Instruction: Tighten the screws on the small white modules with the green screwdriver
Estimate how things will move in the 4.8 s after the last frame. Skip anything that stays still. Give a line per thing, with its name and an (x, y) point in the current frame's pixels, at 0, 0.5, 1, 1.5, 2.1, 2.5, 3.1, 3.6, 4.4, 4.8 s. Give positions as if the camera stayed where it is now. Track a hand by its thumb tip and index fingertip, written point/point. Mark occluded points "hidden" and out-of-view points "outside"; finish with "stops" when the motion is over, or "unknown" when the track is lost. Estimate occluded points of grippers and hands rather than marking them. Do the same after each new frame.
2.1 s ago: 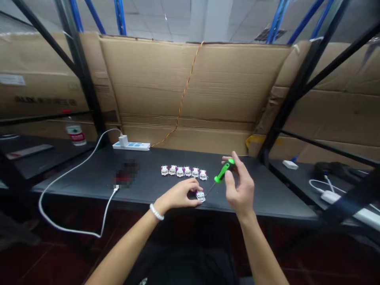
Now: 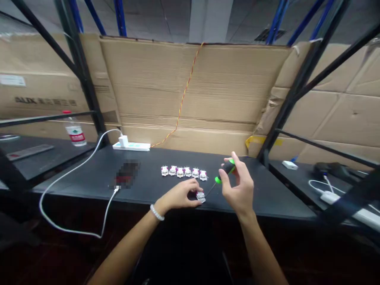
green and black screwdriver: (220, 177) (219, 179) (219, 178) (219, 178) (218, 179) (217, 179) (218, 180) (218, 178) (240, 173) (241, 174)
small white module: (201, 197) (201, 197) (200, 196) (200, 196) (200, 197) (200, 195) (200, 197) (199, 194) (194, 192) (195, 193)
left hand: (202, 204)/(204, 194) (202, 204)/(204, 195) (201, 204)/(204, 194) (201, 203)/(204, 194) (201, 202)/(203, 194) (200, 202)/(204, 193) (200, 203)/(206, 191) (202, 202)/(204, 198) (201, 196)/(199, 198) (200, 193)/(198, 196)
right hand: (221, 171)/(230, 152) (219, 172)/(228, 162) (221, 171)/(227, 159) (222, 170)/(226, 157) (225, 172)/(228, 153) (217, 172)/(223, 157) (219, 172)/(224, 155) (222, 173)/(228, 152) (244, 171)/(255, 150) (245, 170)/(256, 150)

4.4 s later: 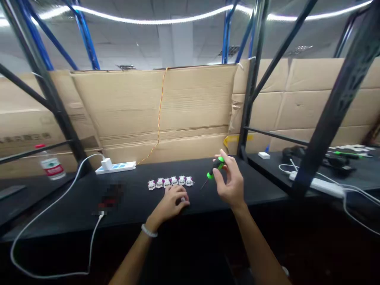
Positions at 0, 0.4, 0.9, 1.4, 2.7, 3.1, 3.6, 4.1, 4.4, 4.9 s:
green and black screwdriver: (212, 172) (212, 172) (212, 172) (210, 173) (194, 181) (190, 182) (188, 180) stops
left hand: (190, 201)/(188, 204) (188, 200)/(187, 203) (195, 194)/(194, 198) (193, 192)/(192, 193) (188, 211)/(190, 197) (188, 211)/(189, 199) stops
right hand: (215, 169)/(219, 150) (215, 169)/(220, 150) (214, 169)/(218, 151) (211, 170)/(214, 153) (193, 176)/(198, 164) (193, 176)/(192, 162) (191, 175)/(190, 161) stops

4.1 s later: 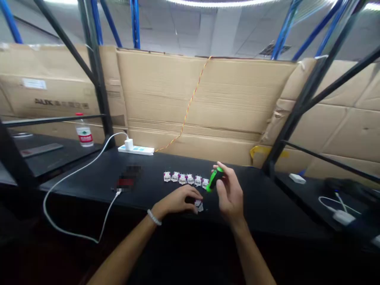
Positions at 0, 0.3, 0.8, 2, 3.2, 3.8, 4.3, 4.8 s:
green and black screwdriver: (211, 184) (212, 185) (211, 185) (210, 181) (210, 177) (212, 180) (212, 186) (212, 184)
right hand: (217, 180)/(216, 164) (214, 177)/(217, 164) (214, 178)/(216, 164) (211, 176)/(211, 165) (206, 174)/(213, 166) (210, 176)/(212, 165) (214, 180)/(219, 167) (215, 176)/(218, 164)

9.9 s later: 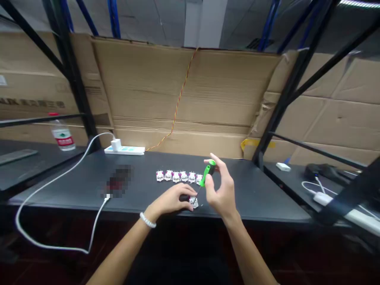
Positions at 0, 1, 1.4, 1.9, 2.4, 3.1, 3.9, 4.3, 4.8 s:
green and black screwdriver: (204, 180) (203, 179) (202, 180) (204, 180) (205, 182) (202, 183) (208, 185) (231, 176) (230, 177)
left hand: (196, 212)/(198, 199) (196, 212)/(199, 198) (197, 212)/(199, 199) (196, 211)/(199, 198) (196, 212)/(199, 198) (196, 212)/(198, 199) (195, 212)/(199, 199) (193, 206)/(198, 203) (193, 204)/(195, 206)
right hand: (207, 174)/(208, 155) (206, 172)/(208, 158) (203, 172)/(207, 159) (204, 172)/(208, 159) (205, 172)/(208, 157) (207, 174)/(205, 158) (215, 176)/(216, 175) (242, 170)/(244, 168) (241, 170)/(242, 168)

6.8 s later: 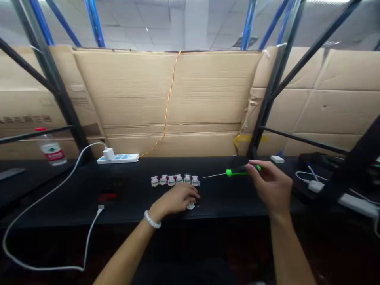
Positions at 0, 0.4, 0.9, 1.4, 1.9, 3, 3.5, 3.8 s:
green and black screwdriver: (234, 172) (235, 172) (235, 172) (235, 172) (239, 171) (221, 190) (166, 230) (169, 226)
small white module: (191, 205) (192, 206) hidden hidden hidden (206, 182) stops
left hand: (195, 199)/(200, 201) (191, 211)/(200, 201) (191, 210)/(201, 211) (195, 209)/(201, 210) (212, 196)/(217, 198) unknown
right hand: (245, 165)/(248, 162) (246, 165)/(249, 162) (246, 165)/(248, 162) (246, 165)/(248, 163) (251, 164)/(252, 162) (253, 184)/(246, 176) (201, 219)/(200, 204) (201, 216)/(200, 203)

